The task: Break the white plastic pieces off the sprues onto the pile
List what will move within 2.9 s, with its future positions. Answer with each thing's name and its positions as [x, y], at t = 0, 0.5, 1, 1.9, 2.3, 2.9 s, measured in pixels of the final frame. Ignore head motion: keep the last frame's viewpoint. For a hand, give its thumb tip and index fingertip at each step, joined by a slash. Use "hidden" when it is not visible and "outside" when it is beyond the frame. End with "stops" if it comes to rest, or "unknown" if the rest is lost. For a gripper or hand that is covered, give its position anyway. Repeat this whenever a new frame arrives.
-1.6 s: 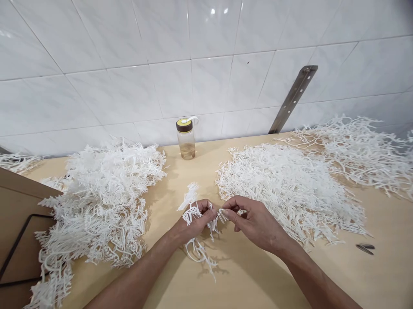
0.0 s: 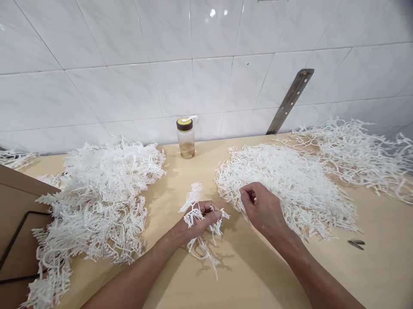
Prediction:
left hand: [222, 212]/[219, 220] [220, 205]/[216, 214] [220, 208]/[218, 216] [218, 205]/[215, 214] stops
right hand: [242, 193]/[241, 195] [223, 204]/[218, 206] [223, 207]/[221, 211] [251, 186]/[249, 184] [220, 207]/[215, 205] [223, 207]/[220, 210]

